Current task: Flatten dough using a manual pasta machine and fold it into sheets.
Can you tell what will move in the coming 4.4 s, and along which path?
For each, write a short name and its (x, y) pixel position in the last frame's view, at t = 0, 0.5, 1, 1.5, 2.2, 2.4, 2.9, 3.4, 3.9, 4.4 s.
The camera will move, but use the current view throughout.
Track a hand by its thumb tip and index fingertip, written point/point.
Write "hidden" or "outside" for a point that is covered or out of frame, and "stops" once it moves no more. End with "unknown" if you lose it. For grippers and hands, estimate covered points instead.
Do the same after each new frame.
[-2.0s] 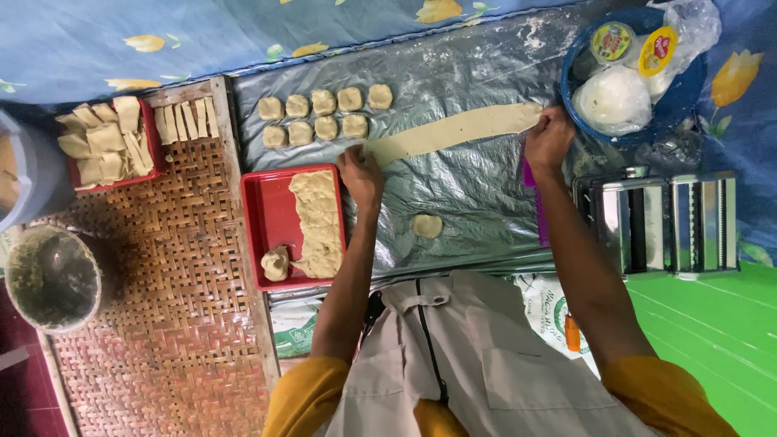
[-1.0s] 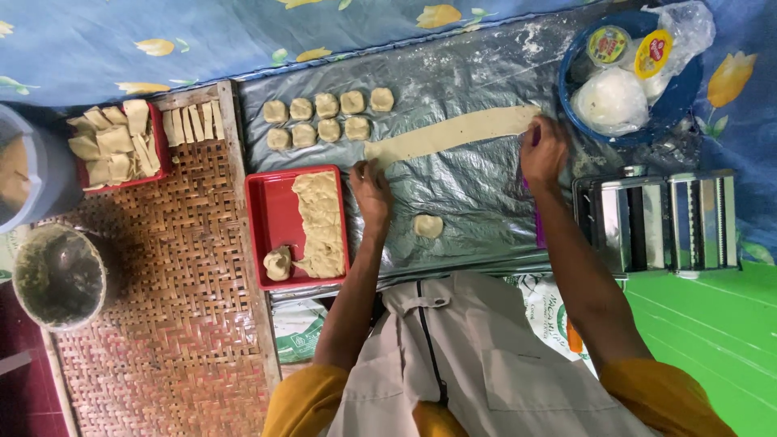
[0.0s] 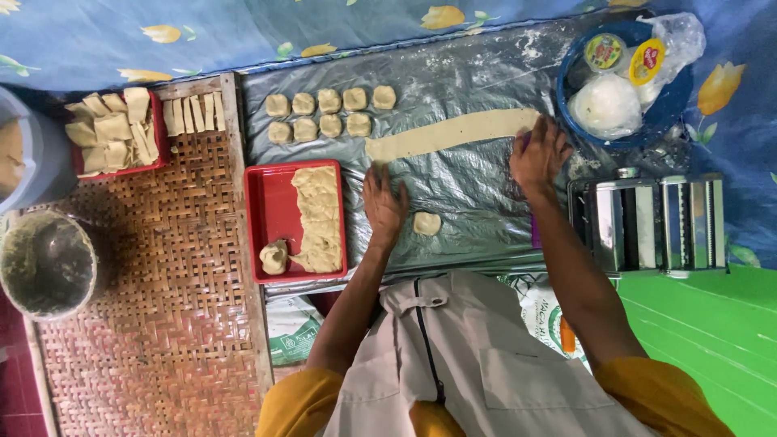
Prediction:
small dough piece: (426, 223) (426, 223) (428, 228) (431, 236) (423, 247) (425, 250) (428, 268) (442, 251) (439, 246) (427, 254)
left hand: (403, 184)/(388, 168) (416, 189)/(387, 164) (437, 234)/(421, 207) (443, 230)/(425, 209) (425, 240)/(422, 238) (430, 244)/(427, 245) (427, 244)/(428, 252) (457, 258)/(446, 244) (434, 235)/(442, 236) (439, 258)/(432, 263)
right hand: (518, 134)/(539, 116) (514, 134)/(538, 114) (512, 144)/(522, 130) (457, 210)/(444, 206) (455, 217)/(443, 209) (434, 216)/(438, 220) (453, 224)/(436, 231) (481, 207)/(468, 233) (457, 212)/(466, 242) (439, 218)/(449, 237)

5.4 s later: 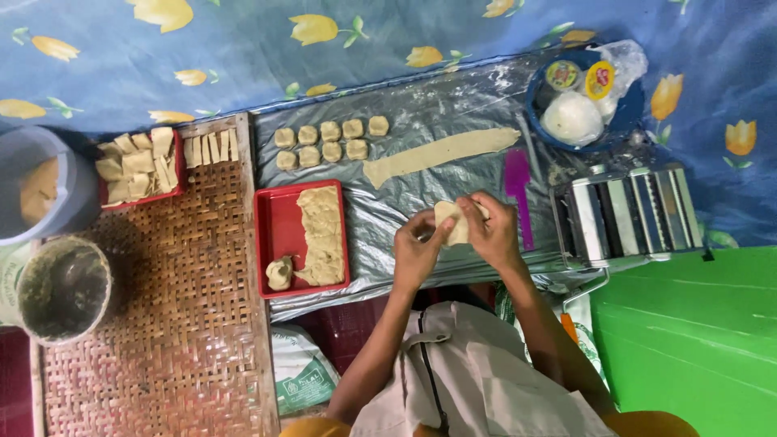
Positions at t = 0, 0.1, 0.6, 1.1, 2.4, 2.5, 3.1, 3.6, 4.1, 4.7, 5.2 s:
small dough piece: (455, 221) (465, 225) (553, 243) (598, 253) (568, 234) (564, 236) (564, 236) (562, 234) (546, 223) (542, 217) (552, 241)
left hand: (452, 225)/(445, 217) (463, 230)/(457, 230) (555, 249)/(545, 238) (611, 256)/(590, 247) (568, 244)/(557, 217) (564, 242)/(551, 211) (566, 235)/(567, 219) (549, 215)/(555, 215) (535, 203)/(545, 212) (521, 212)/(541, 201) (551, 231)/(554, 222)
right hand: (458, 199)/(459, 211) (474, 200)/(474, 214) (577, 219)/(573, 244) (614, 244)/(607, 248) (576, 238)/(570, 261) (570, 248)/(573, 261) (544, 254)/(567, 235) (544, 251)/(555, 240) (556, 244)/(583, 238) (552, 237)/(555, 218) (578, 240)/(566, 234)

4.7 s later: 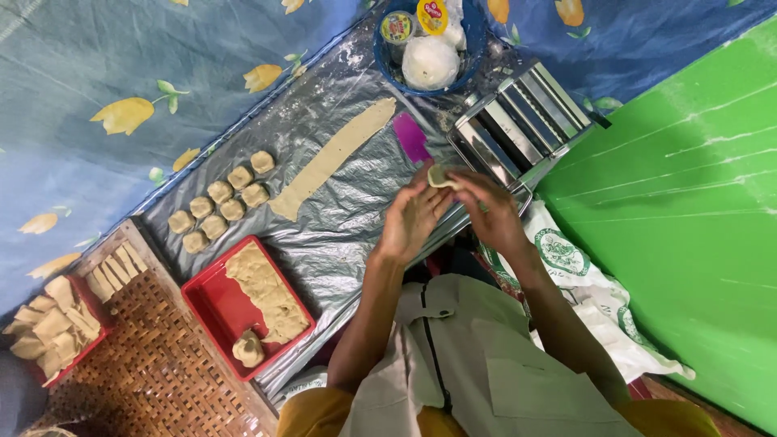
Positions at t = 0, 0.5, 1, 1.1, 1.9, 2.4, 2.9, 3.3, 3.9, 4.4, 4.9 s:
small dough piece: (441, 178) (460, 196) (462, 186) (461, 185) (461, 190) (462, 192) (466, 192) (485, 176) (514, 145) stops
pasta machine crank with orange handle: (527, 257) (527, 257) (527, 257) (527, 257) (527, 257) (527, 257) (527, 257) (527, 257) (527, 257) (527, 257) (509, 258)
left hand: (419, 186)/(436, 162) (452, 188)/(450, 179) (457, 194)/(456, 189) (456, 193)/(454, 193) (475, 212)/(461, 200) (469, 205)/(456, 209) (469, 196)/(459, 205) (488, 198)/(474, 158) (496, 140)/(495, 115) (517, 143)/(521, 133) (517, 140)/(519, 137)
right hand: (458, 192)/(452, 174) (481, 182)/(470, 181) (480, 173)/(479, 173) (479, 174)/(477, 163) (483, 176)/(485, 170) (473, 189)/(477, 174) (468, 198)/(471, 174) (501, 178)/(499, 166) (522, 145)/(520, 138) (522, 146)/(530, 133) (505, 243)/(496, 260)

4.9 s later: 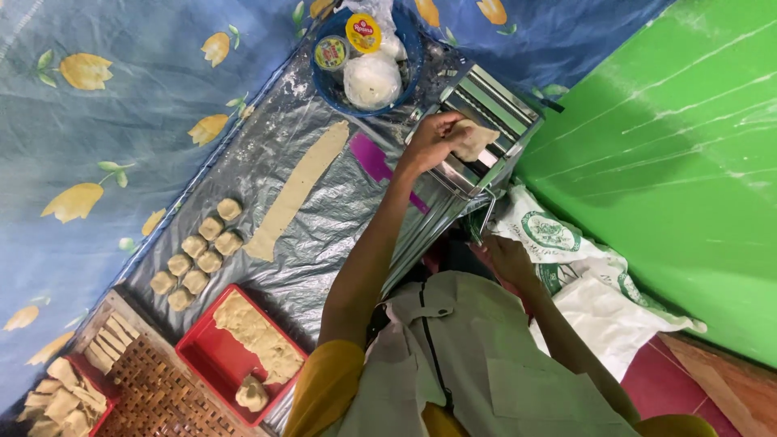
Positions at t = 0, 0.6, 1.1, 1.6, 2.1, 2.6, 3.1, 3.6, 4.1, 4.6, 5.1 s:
small dough piece: (474, 140) (469, 142) (474, 135) (467, 119) (462, 138) (460, 137) (446, 157) (456, 156) (470, 147) (472, 152) (482, 154)
pasta machine crank with orange handle: (490, 248) (500, 255) (562, 180) (502, 208) (508, 224) (570, 163) (503, 217) (556, 205) (567, 158) (521, 223) (589, 151)
left hand: (469, 133)/(470, 130) (469, 132)/(469, 130) (476, 125)/(480, 123) (399, 134)/(406, 136) (425, 158)/(433, 153) (427, 156)/(428, 159) (426, 170)/(427, 168) (432, 169)/(429, 169) (439, 165)/(438, 166) (437, 175)/(436, 174) (445, 171)/(446, 170)
right hand: (485, 233)/(481, 251) (485, 260)/(498, 262) (541, 181)/(558, 193) (492, 206)/(508, 221) (491, 233)/(511, 242) (553, 166)/(573, 179) (496, 216)/(514, 229) (543, 204)/(571, 216) (557, 160)/(581, 173) (515, 223)/(535, 231) (572, 162)/(595, 177)

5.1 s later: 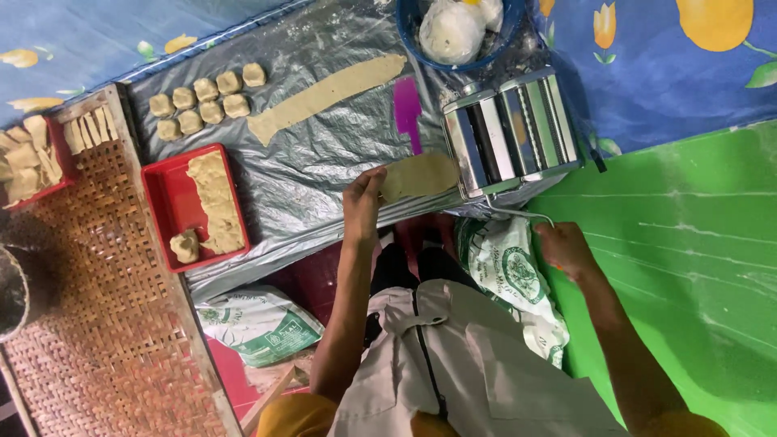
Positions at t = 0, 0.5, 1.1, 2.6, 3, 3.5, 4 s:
small dough piece: (419, 177) (373, 188) (315, 207) (262, 218) (235, 227) (282, 219) (265, 219)
pasta machine crank with orange handle: (555, 232) (531, 238) stops
left hand: (384, 170)/(390, 170) (379, 178)/(386, 172) (261, 224)/(258, 207) (252, 217)/(267, 210) (246, 218)/(257, 213) (252, 218)/(260, 214) (238, 225)/(242, 221)
right hand: (525, 233)/(536, 258) (442, 211)/(418, 229) (394, 179)/(384, 180) (280, 215)/(270, 198) (241, 244)/(230, 219) (325, 194)/(298, 202) (304, 192)/(297, 188)

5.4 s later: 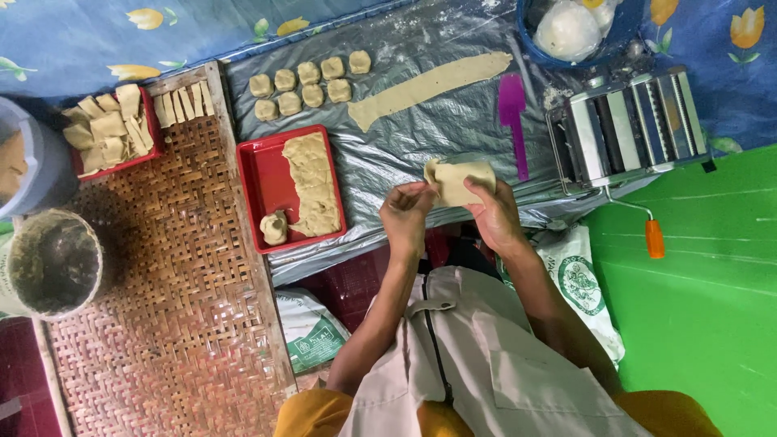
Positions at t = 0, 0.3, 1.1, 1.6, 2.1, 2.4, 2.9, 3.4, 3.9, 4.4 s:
small dough piece: (460, 182) (463, 183) (454, 185) (451, 192) (447, 189) (447, 190) (439, 180) (450, 191) stops
left hand: (438, 189)/(424, 186) (436, 196)/(420, 182) (438, 186)/(434, 187) (444, 191)/(445, 195) (429, 188)/(435, 196) (440, 184)/(448, 191) (433, 181)/(443, 180) (459, 198)/(455, 187) (451, 183)/(458, 194) (463, 188)/(455, 181)
right hand: (465, 178)/(464, 177) (470, 177)/(472, 175) (471, 181)/(463, 186) (454, 188)/(463, 157) (465, 186)/(474, 163) (455, 189)/(449, 174) (450, 198)/(443, 177) (463, 186)/(462, 177) (467, 183)/(468, 181) (468, 178)/(467, 171)

